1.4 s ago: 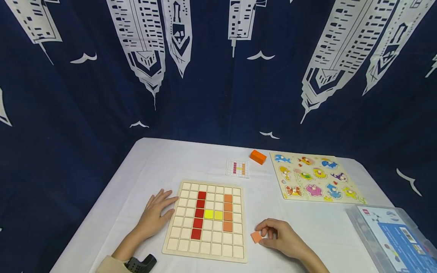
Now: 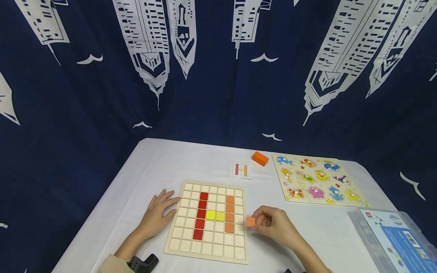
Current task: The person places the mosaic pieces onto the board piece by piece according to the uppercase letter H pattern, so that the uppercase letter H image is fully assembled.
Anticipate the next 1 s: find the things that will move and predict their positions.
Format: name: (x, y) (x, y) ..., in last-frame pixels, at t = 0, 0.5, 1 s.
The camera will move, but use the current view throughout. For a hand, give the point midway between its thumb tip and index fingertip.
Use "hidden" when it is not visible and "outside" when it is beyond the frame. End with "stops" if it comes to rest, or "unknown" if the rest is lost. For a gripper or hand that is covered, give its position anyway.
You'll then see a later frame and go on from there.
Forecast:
orange square mosaic tile: (251, 221) (236, 232) (230, 237)
right hand: (259, 224) (243, 236) (237, 240)

